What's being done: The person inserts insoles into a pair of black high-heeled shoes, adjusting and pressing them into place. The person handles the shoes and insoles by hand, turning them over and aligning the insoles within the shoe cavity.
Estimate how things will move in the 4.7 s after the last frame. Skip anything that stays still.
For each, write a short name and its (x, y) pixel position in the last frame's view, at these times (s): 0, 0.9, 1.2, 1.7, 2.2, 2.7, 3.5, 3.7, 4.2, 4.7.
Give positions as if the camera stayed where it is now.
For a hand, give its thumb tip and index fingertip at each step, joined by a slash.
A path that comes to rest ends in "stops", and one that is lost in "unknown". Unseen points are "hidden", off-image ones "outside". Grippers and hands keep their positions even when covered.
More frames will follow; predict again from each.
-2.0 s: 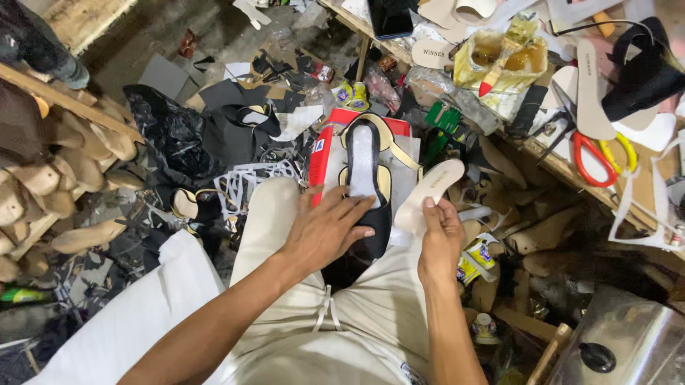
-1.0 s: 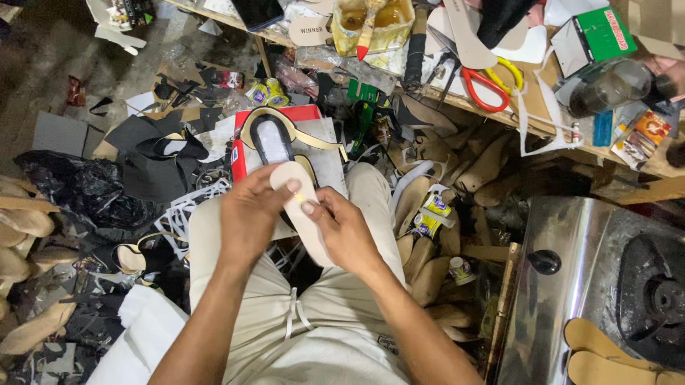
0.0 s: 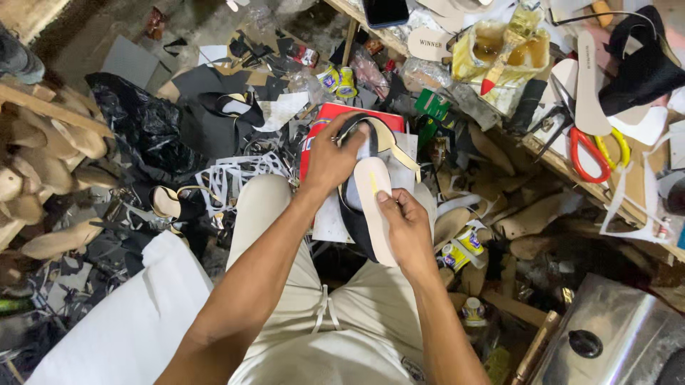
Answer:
black high-heeled shoe with ankle strap: (356, 187) (364, 194) (366, 193) (367, 193) (360, 190) (361, 184) (362, 184) (363, 184) (370, 196) (347, 194)
beige insole: (377, 209) (362, 180) (362, 180) (360, 178) (362, 176) (357, 175) (358, 179) (358, 175) (370, 191) (348, 200)
left hand: (364, 131)/(361, 116) (362, 150)/(352, 121) (357, 138)/(354, 123) (361, 134)/(358, 125) (365, 130)/(364, 120) (363, 134)/(363, 123) (347, 138)/(351, 121) (343, 133)/(349, 119) (355, 243)/(298, 201) (352, 239)/(325, 177)
right hand: (383, 194)/(377, 203) (367, 161)/(360, 171) (363, 160)/(362, 176) (362, 161)/(363, 173) (367, 175)/(378, 176) (362, 183)/(372, 174) (366, 192)/(372, 160) (367, 190)/(376, 156) (367, 223)/(361, 211) (355, 247)/(360, 213)

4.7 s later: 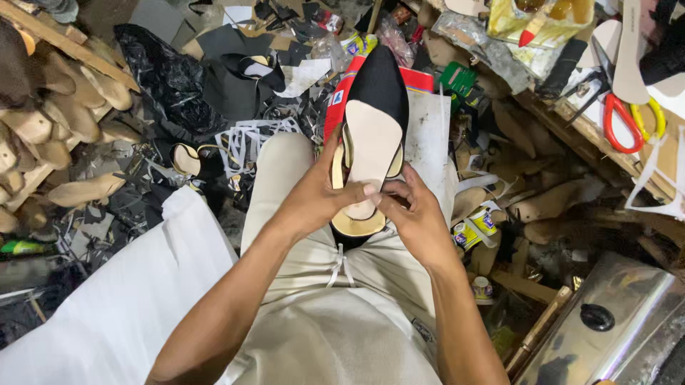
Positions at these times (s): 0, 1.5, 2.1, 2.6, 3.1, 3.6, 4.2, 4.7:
black high-heeled shoe with ankle strap: (372, 139) (381, 150) (384, 155) (363, 140) (352, 141) (363, 136) (372, 125) (387, 122)
beige insole: (370, 153) (377, 182) (377, 193) (362, 179) (357, 175) (366, 170) (377, 153) (387, 151)
left hand: (372, 190)/(348, 131) (372, 154)/(368, 134) (373, 154)/(362, 113) (347, 139)/(343, 97) (346, 136)/(332, 103) (344, 131)/(342, 115) (361, 115)/(357, 98) (378, 128)/(364, 102)
right hand: (374, 200)/(381, 169) (395, 162)/(405, 147) (393, 158)/(411, 127) (385, 144)/(390, 112) (349, 173)/(381, 114) (383, 137)/(386, 110) (389, 142)/(388, 133) (404, 127)/(401, 120)

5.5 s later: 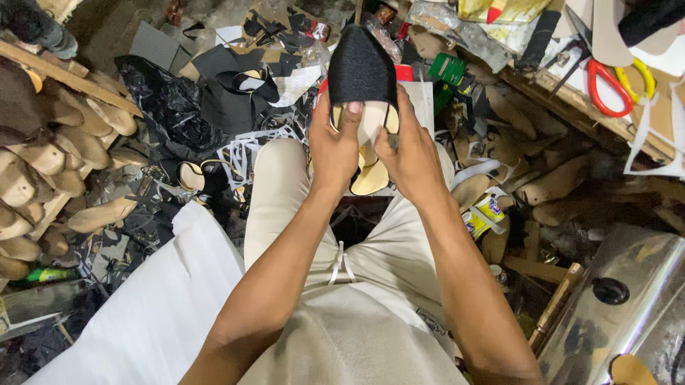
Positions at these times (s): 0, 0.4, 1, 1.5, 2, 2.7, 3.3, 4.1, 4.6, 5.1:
black high-heeled shoe with ankle strap: (364, 102) (380, 106) (364, 134) (377, 162) (380, 166) (382, 167) (383, 165) (409, 151) (378, 130) (377, 102)
beige insole: (370, 128) (378, 133) (356, 120) (376, 151) (379, 156) (381, 152) (382, 154) (397, 161) (371, 159) (374, 143)
left hand: (358, 102)/(342, 80) (376, 105)/(360, 69) (327, 107)/(311, 78) (381, 103)/(377, 90) (377, 105)/(379, 95) (371, 115)/(372, 95) (371, 114)/(377, 102) (331, 162)/(333, 101) (368, 113)/(367, 95) (357, 106)/(362, 71)
right hand: (380, 130)/(403, 81) (382, 151)/(413, 88) (403, 182)/(413, 165) (387, 127)/(415, 99) (390, 128)/(405, 103) (391, 112)/(394, 99) (389, 159)/(418, 119) (468, 77)/(468, 86) (391, 81)/(421, 36) (392, 112)/(410, 74)

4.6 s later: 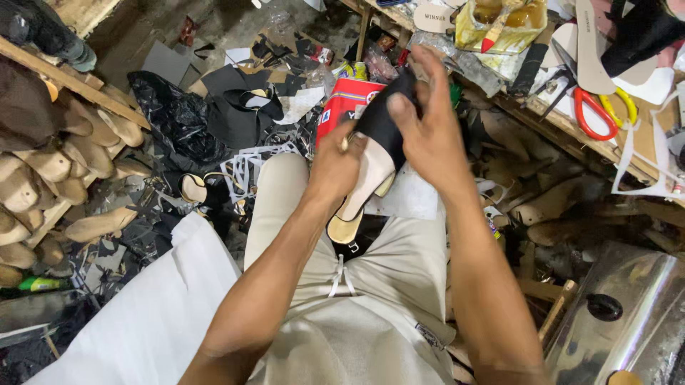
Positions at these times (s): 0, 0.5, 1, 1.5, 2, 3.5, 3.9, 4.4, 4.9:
black high-heeled shoe with ankle strap: (375, 150) (374, 123) (370, 111) (373, 117) (345, 113) (223, 195) (231, 180) (227, 189) (227, 189)
beige insole: (367, 176) (371, 161) (373, 143) (370, 146) (351, 137) hidden (227, 175) (228, 182) hidden
left hand: (365, 133)/(364, 116) (355, 126)/(360, 94) (362, 107)/(346, 79) (365, 111)/(348, 78) (344, 124)/(339, 107) (244, 190)/(238, 202) (254, 185)/(249, 196) (274, 130)/(266, 116) (269, 115)/(249, 116)
right hand: (388, 104)/(415, 65) (388, 133)/(405, 98) (396, 118)/(406, 93) (380, 168)/(406, 117) (365, 148)/(368, 144) (366, 125)/(369, 110) (377, 139)/(382, 126) (379, 171)/(378, 164) (356, 173)/(360, 160)

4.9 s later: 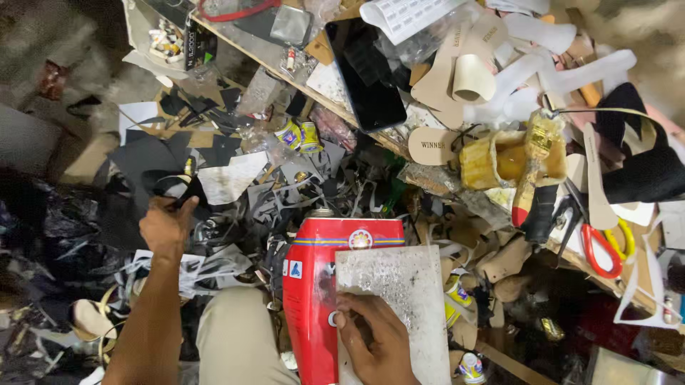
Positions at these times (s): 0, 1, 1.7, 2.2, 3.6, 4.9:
black high-heeled shoe with ankle strap: (171, 190) (328, 277) (341, 293) (340, 285) stops
beige insole: (597, 182) (597, 182) (592, 180) outside (621, 238) (621, 238)
beige insole: hidden hidden hidden hidden (634, 114) outside
grey-white square board: (391, 310) (359, 337) (366, 331) stops
left hand: (197, 196)/(168, 202) (295, 362)/(269, 366) (322, 381)/(279, 334) outside/(222, 374) outside/(227, 366) outside
right hand: (342, 318)/(343, 298) (383, 323)/(404, 280) (583, 207)/(583, 196) (640, 212)/(665, 186) (667, 122)/(672, 118) (565, 188)/(567, 173)

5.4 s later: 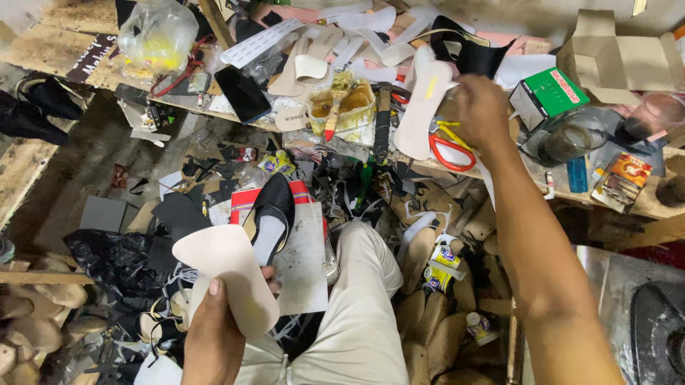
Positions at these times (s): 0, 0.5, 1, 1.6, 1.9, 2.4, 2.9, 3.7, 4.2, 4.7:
beige insole: (230, 276) (387, 178) (335, 144) (267, 140) (232, 140) (103, 199) outside outside outside hidden
beige insole: hidden (495, 51) (374, 157) (316, 188) (292, 174) (172, 187) outside outside outside (31, 374)
white insole: hidden (479, 34) (407, 174) (345, 164) (407, 76) (322, 100) hidden hidden hidden hidden
left hand: (212, 278)/(252, 264) (390, 167)/(405, 173) (350, 136)/(372, 137) (305, 168)/(301, 149) (279, 160)/(272, 141) (128, 182)/(136, 170) outside outside outside outside
right hand: (461, 90)/(460, 84) (515, 38)/(516, 30) (429, 182)/(407, 175) (373, 159)/(366, 152) (416, 81)/(433, 62) (182, 204)/(185, 191) outside outside outside (41, 363)/(50, 356)

